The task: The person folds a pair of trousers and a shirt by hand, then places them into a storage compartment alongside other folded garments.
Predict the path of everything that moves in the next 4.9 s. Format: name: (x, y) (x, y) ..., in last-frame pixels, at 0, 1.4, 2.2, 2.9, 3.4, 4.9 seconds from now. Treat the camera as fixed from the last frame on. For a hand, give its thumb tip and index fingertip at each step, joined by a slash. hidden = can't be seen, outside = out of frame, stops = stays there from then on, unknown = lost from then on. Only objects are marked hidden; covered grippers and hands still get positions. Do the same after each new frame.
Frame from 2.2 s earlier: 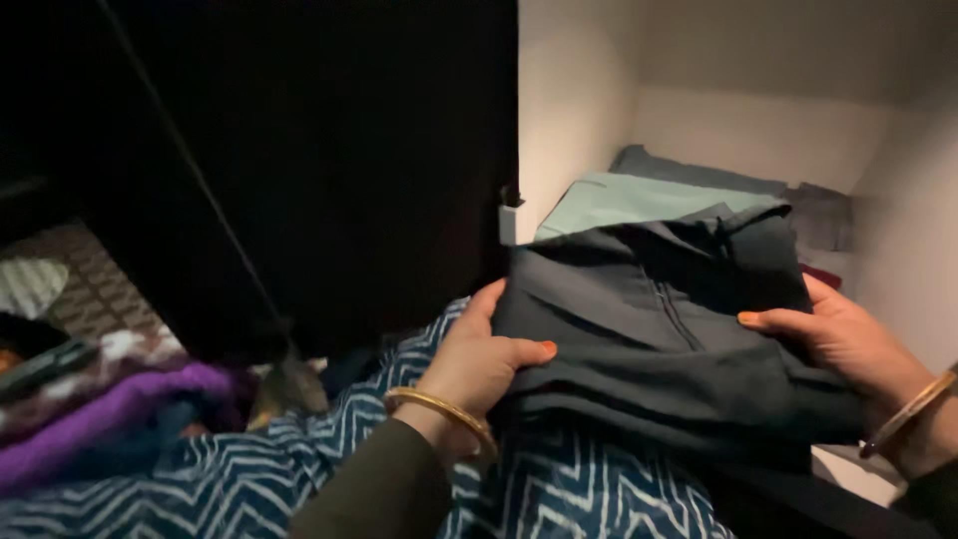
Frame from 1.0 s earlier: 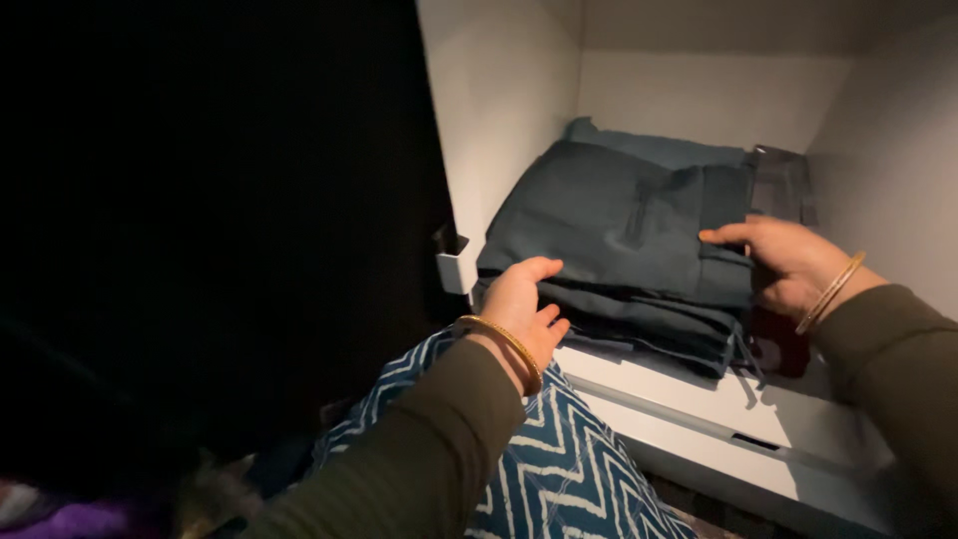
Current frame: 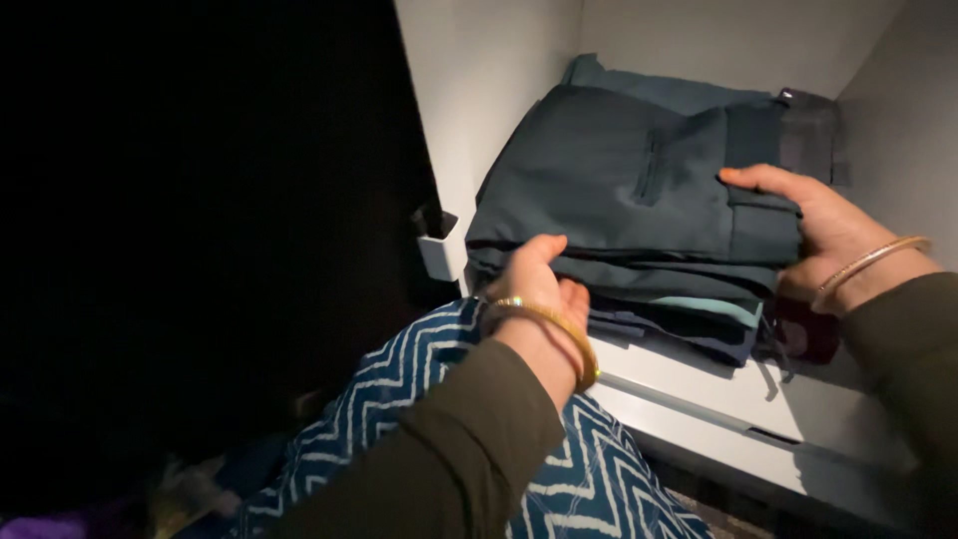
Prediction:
mint green folded garment: (689, 305) (662, 84) outside stops
left hand: (556, 238)/(534, 265) (566, 74)/(505, 102) (561, 250)/(544, 212) (333, 417)/(332, 377) outside unknown
right hand: (731, 172)/(725, 186) (746, 45)/(736, 60) (617, 255)/(641, 218) (318, 377)/(323, 364) outside outside

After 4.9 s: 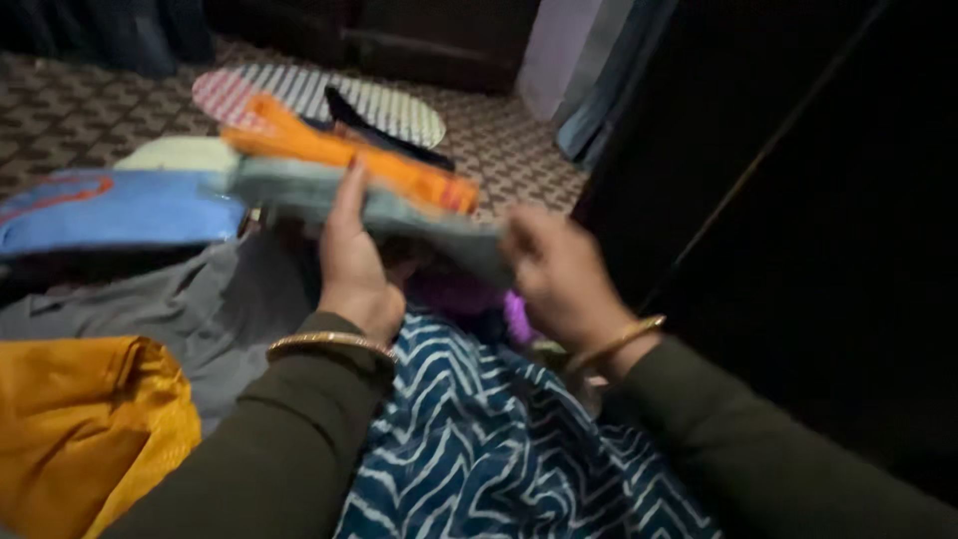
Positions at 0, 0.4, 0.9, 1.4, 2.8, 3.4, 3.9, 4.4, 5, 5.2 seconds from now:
pale blue patterned shirt: (367, 210) (362, 225) (446, 187) (526, 64) (725, 512) (725, 515) (736, 518) outside outside outside
orange folded cloth: (352, 157) (343, 133) (514, 141) (515, 302) stops
left hand: (346, 160)/(372, 151) (303, 182)/(366, 147) (426, 164)/(480, 171) (677, 49)/(710, 78) outside/(778, 476) (531, 358)/(525, 344) (589, 394)/(541, 357) (854, 390)/(780, 315) outside/(853, 471) outside/(751, 453)
right hand: (506, 239)/(504, 228) (491, 362)/(489, 269) (600, 277)/(614, 219) (694, 251)/(681, 250) outside/(791, 496) outside outside/(884, 517) outside outside outside

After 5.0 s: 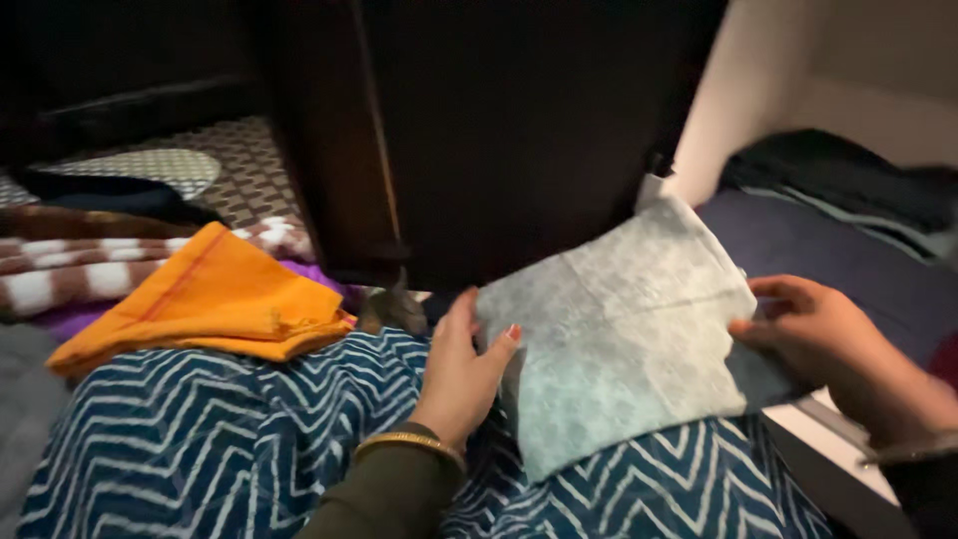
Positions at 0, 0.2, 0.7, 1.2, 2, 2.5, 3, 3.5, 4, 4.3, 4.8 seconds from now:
pale blue patterned shirt: (621, 337) (595, 343) (597, 351) (625, 247) (629, 330) (603, 340) (592, 340) (622, 325) (613, 351) (617, 346) (630, 351)
left hand: (518, 327)/(485, 286) (497, 333)/(448, 314) (491, 363)/(492, 361) (494, 325)/(510, 287) (488, 356)/(465, 311) (514, 362)/(472, 330) (512, 350)/(494, 340) (624, 338)/(592, 292) (602, 302)/(579, 303) (605, 307)/(579, 305) (625, 299)/(600, 292)
right hand: (728, 325)/(740, 297) (617, 308)/(621, 270) (647, 257)/(645, 248) (703, 209)/(687, 219) (723, 270)/(715, 252) (642, 298)/(640, 262) (633, 299)/(649, 286) (642, 286)/(659, 280) (630, 293)/(648, 294) (631, 288)/(647, 291) (641, 298)/(653, 295)

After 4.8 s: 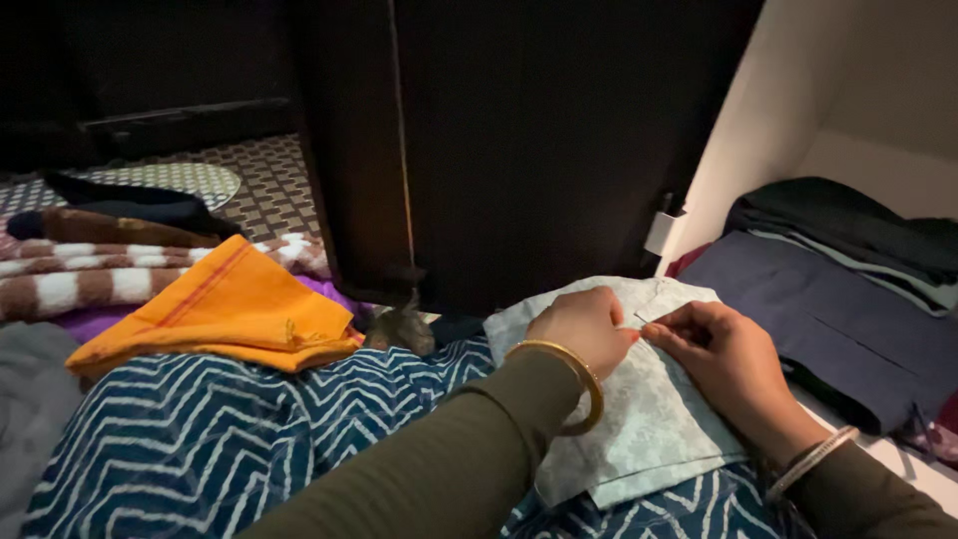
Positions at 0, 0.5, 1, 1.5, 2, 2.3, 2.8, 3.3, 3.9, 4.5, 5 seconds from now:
pale blue patterned shirt: (636, 389) (619, 403) (608, 387) (616, 375) (642, 396) (621, 380) (618, 360) (626, 380) (693, 409) (667, 412) (664, 417)
left hand: (634, 337)/(609, 328) (596, 333)/(594, 324) (569, 346)/(551, 342) (699, 427)/(660, 333) (680, 345)/(610, 296) (545, 327)/(496, 311) (684, 419)/(649, 325) (532, 325)/(500, 302) (563, 319)/(564, 353) (570, 346)/(567, 331) (541, 344)/(509, 334)
right hand: (650, 337)/(662, 334) (643, 347)/(648, 344) (645, 316)/(640, 293) (629, 367)/(619, 319) (646, 292)/(646, 287) (716, 324)/(702, 324) (648, 369)/(643, 315) (772, 360)/(771, 362) (767, 356)/(753, 370) (612, 386)/(621, 332) (708, 325)/(713, 328)

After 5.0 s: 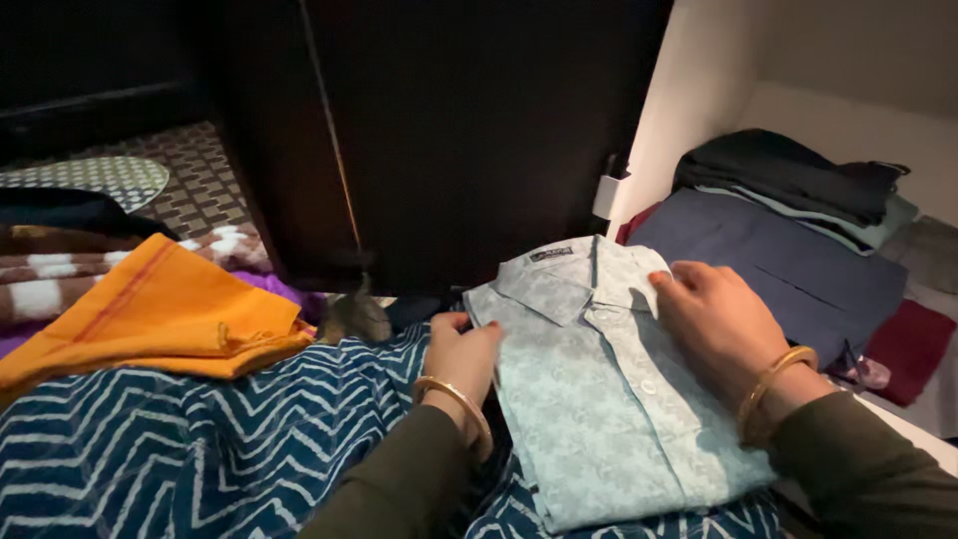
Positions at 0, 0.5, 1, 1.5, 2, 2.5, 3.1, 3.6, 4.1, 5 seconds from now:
pale blue patterned shirt: (621, 382) (620, 370) (621, 380) (613, 377) (597, 362) (598, 366) (607, 359) (611, 362) (610, 366) (603, 369)
left hand: (495, 321)/(464, 314) (481, 277)/(480, 300) (494, 256)/(473, 275) (486, 296)/(502, 316) (514, 329)/(510, 333) (519, 337)/(516, 340) (544, 353)/(540, 381) (497, 323)/(495, 350) (495, 296)/(485, 297) (488, 324)/(493, 353)
right hand: (658, 287)/(664, 289) (647, 236)/(667, 246) (637, 230)/(649, 237) (660, 258)/(666, 275) (663, 310)/(676, 316) (651, 322)/(690, 328) (675, 292)/(699, 303) (629, 272)/(656, 259) (631, 253)/(640, 239) (645, 251)/(657, 266)

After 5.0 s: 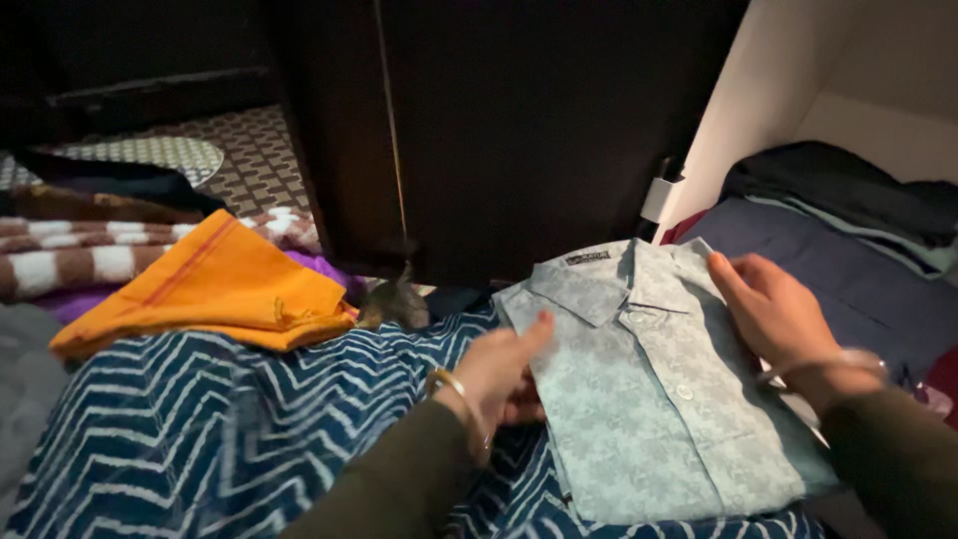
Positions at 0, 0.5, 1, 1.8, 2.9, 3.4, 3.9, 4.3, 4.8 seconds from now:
pale blue patterned shirt: (659, 382) (636, 381) (639, 360) (642, 344) (652, 351) (631, 351) (617, 361) (636, 373) (619, 359)
left hand: (543, 323)/(544, 353) (549, 359)/(514, 358) (551, 334)/(537, 327) (450, 303)/(456, 323) (512, 354)/(516, 341) (511, 350)/(517, 340) (493, 345)/(503, 343) (501, 372)/(502, 372) (494, 342)/(516, 347)
right hand: (714, 263)/(724, 280) (662, 320)/(696, 287) (716, 324)/(749, 335) (741, 325)/(804, 326) (556, 425)/(537, 340) (570, 348)/(570, 284) (583, 339)/(580, 303) (715, 270)/(707, 305) (541, 405)/(558, 313)

